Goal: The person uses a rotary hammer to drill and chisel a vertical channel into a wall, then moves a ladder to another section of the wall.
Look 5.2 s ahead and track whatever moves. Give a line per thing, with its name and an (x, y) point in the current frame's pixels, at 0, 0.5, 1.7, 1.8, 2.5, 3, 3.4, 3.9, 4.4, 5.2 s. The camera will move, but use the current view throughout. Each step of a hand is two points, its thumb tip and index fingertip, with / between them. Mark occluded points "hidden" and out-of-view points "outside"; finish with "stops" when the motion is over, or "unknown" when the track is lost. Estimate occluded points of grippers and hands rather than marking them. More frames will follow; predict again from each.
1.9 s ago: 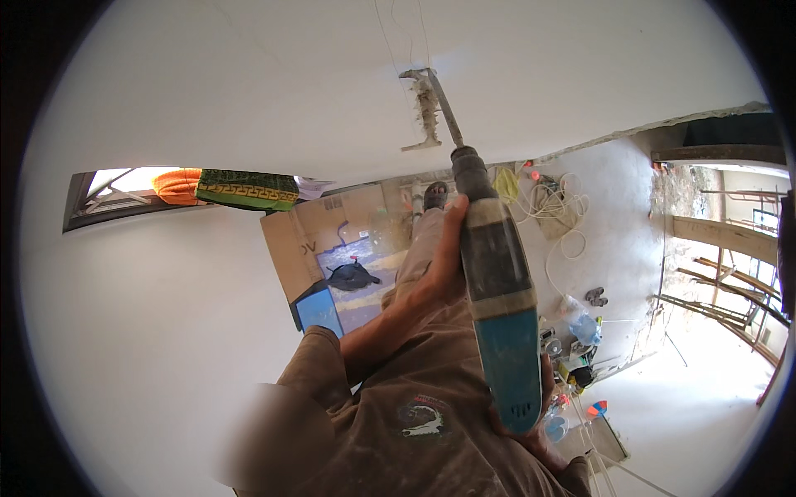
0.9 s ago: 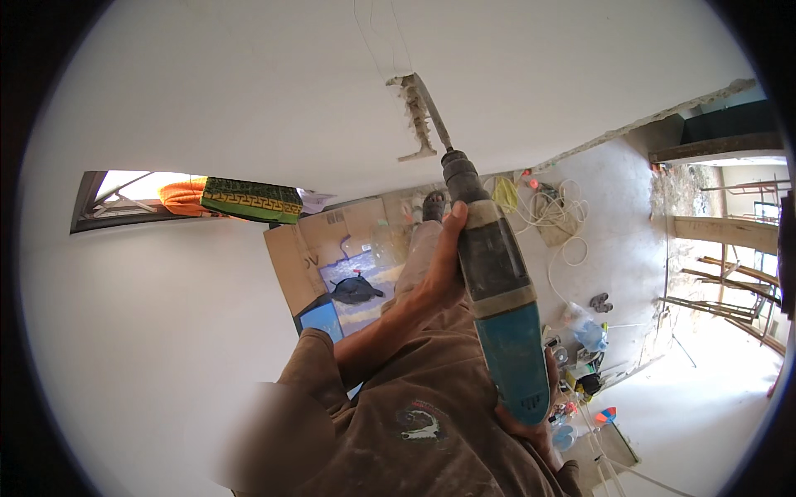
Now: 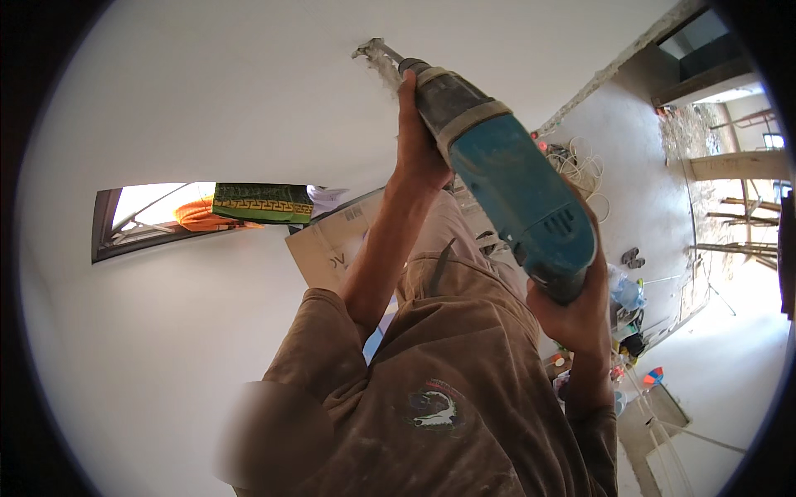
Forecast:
teal and black rotary hammer: (488, 152) (457, 193) (477, 188) (477, 186) (467, 148) (538, 228) (513, 222) (479, 196) (452, 158) (452, 208)
left hand: (406, 77)/(455, 81) (397, 117)/(450, 132) (412, 109)/(470, 125) (412, 107)/(470, 123) (400, 82)/(457, 94) (473, 160)/(507, 167) (439, 141)/(485, 152) (399, 111)/(464, 120) (391, 88)/(445, 100) (377, 123)/(445, 131)
right hand: (535, 286)/(564, 186) (499, 334)/(536, 252) (501, 344)/(556, 256) (500, 342)/(556, 252) (506, 307)/(560, 206) (560, 362)/(558, 343) (547, 351)/(547, 336) (509, 355)/(570, 283) (493, 310)/(535, 219) (486, 364)/(523, 278)

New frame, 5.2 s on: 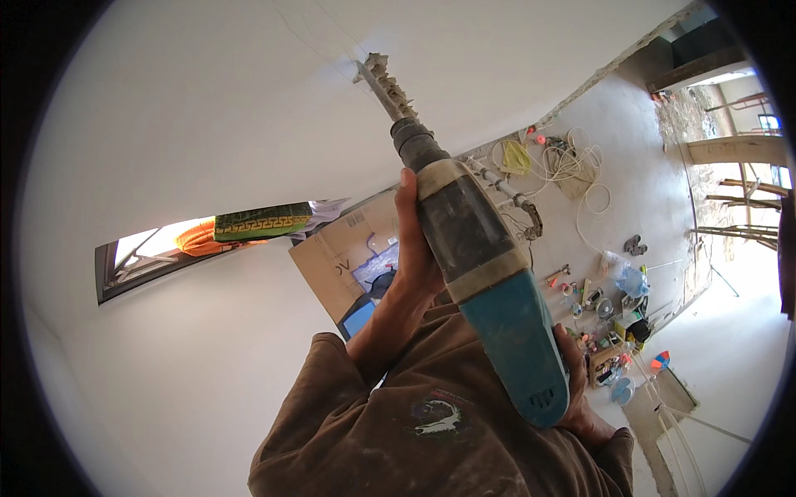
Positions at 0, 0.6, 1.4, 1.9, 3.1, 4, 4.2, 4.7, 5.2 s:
teal and black rotary hammer: (480, 263) (482, 262) (490, 241) (468, 220) (446, 194) (471, 240) (482, 223) (481, 247) (487, 237)
left hand: (395, 173)/(469, 179) (407, 179)/(471, 190) (428, 166)/(474, 177) (397, 143)/(451, 153) (387, 125)/(446, 136) (398, 159)/(463, 170) (407, 139)/(469, 149) (407, 171)/(464, 181) (415, 163)/(464, 171)
right hand: (514, 399)/(546, 318) (515, 397)/(553, 315) (523, 363)/(549, 276) (515, 340)/(535, 259) (495, 323)/(511, 227) (517, 376)/(546, 293) (524, 364)/(559, 280) (528, 369)/(550, 294) (532, 355)/(553, 278)

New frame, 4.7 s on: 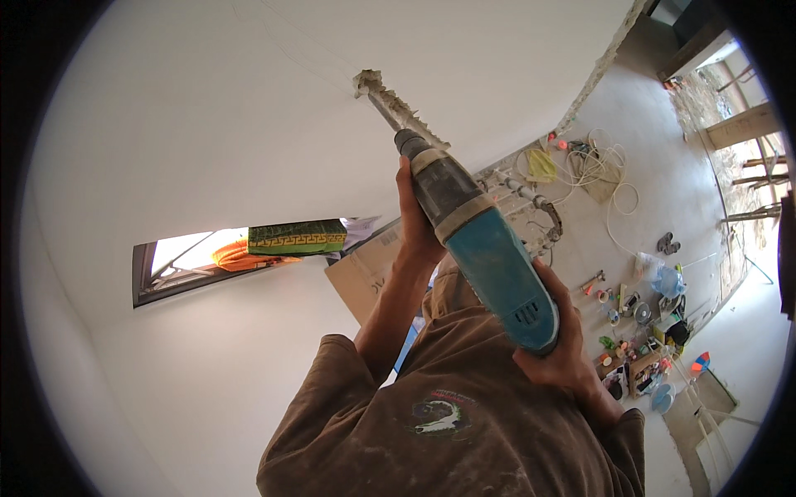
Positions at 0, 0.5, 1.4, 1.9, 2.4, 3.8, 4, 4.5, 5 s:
teal and black rotary hammer: (468, 221) (473, 212) (459, 223) (469, 236) (491, 243) (484, 221) (470, 237) (450, 194) (469, 235)
left hand: (398, 161)/(451, 166) (405, 154)/(452, 158) (392, 160)/(437, 167) (406, 170)/(446, 172) (423, 167)/(471, 175) (404, 151)/(459, 153) (386, 161)/(448, 162) (377, 136)/(436, 139) (391, 166)/(451, 170)
right hand: (528, 346)/(542, 262) (531, 330)/(543, 245) (503, 328)/(520, 252) (510, 332)/(526, 265) (534, 358)/(561, 292) (545, 351)/(573, 272) (522, 367)/(560, 284) (501, 332)/(534, 241) (520, 367)/(553, 288)

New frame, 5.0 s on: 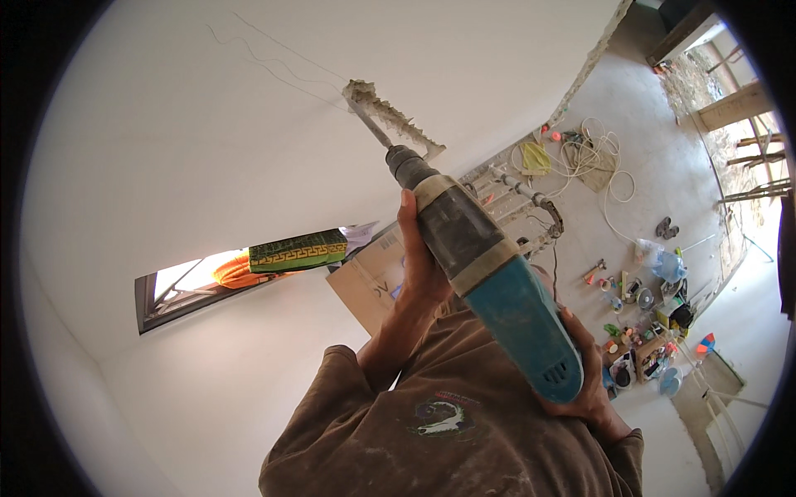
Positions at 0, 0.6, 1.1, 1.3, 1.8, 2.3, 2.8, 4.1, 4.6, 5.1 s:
teal and black rotary hammer: (480, 261) (460, 224) (502, 253) (498, 250) (478, 227) (503, 272) (468, 253) (495, 249) (522, 196) (530, 121)
left hand: (396, 194)/(458, 193) (383, 165)/(439, 168) (419, 182)/(478, 187) (415, 176)/(476, 182) (403, 164)/(460, 170) (422, 196)/(482, 199) (371, 178)/(449, 175) (393, 164)/(460, 165) (401, 122)/(464, 118) (376, 67)/(442, 59)
right hand: (534, 381)/(564, 309) (521, 345)/(541, 265) (544, 386)/(580, 306) (538, 381)/(583, 304) (525, 363)/(565, 281) (540, 398)/(585, 325) (517, 404)/(568, 316) (550, 365)/(582, 290) (593, 334)/(618, 236) (642, 247)/(642, 104)

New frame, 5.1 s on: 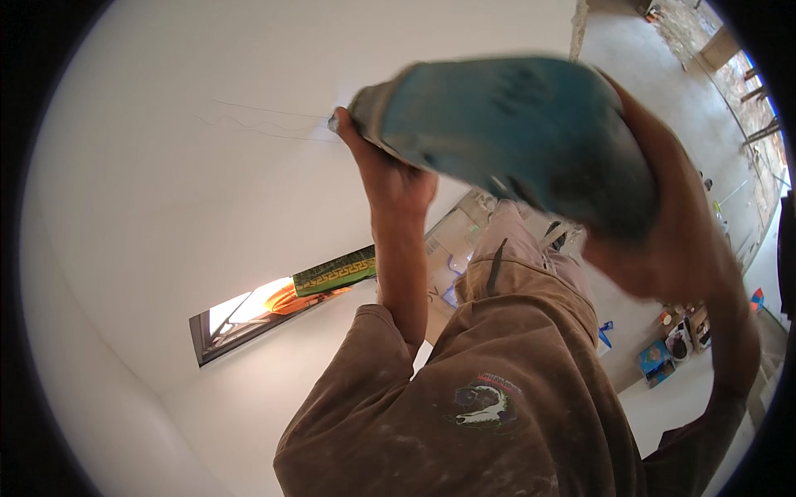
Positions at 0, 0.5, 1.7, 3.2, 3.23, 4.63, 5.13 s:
teal and black rotary hammer: (466, 124) (486, 249) (432, 246) (425, 228) (425, 228) (426, 261) (459, 281)
left hand: (341, 108)/(396, 82) (396, 191)/(460, 180) (351, 185)/(416, 177) (342, 169)/(411, 159) (342, 167)/(411, 157) (343, 202)/(410, 187) (369, 209)/(436, 201)
right hand: (599, 228)/(557, 72) (557, 358)/(570, 281) (509, 364)/(506, 267) (518, 377)/(519, 256) (519, 376)/(519, 253) (500, 392)/(498, 303) (526, 392)/(542, 317)

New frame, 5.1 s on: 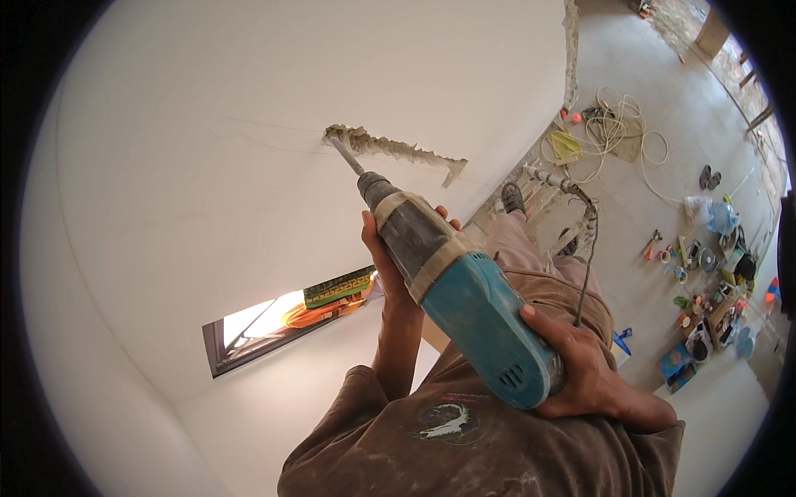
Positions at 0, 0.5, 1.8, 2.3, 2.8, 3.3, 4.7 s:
teal and black rotary hammer: (445, 276) (426, 269) (446, 264) (422, 230) (466, 261) (451, 257) (638, 237)
left hand: (359, 216)/(422, 204) (341, 213)/(405, 197) (361, 206)/(425, 191) (343, 186)/(404, 172) (369, 210)/(434, 192) (355, 205)/(421, 188) (537, 196)/(534, 194)
right hand: (524, 388)/(527, 300) (517, 398)/(505, 306) (527, 390)/(534, 303) (507, 362)/(502, 255) (545, 391)/(562, 301) (533, 388)/(547, 294) (644, 247)/(640, 222)

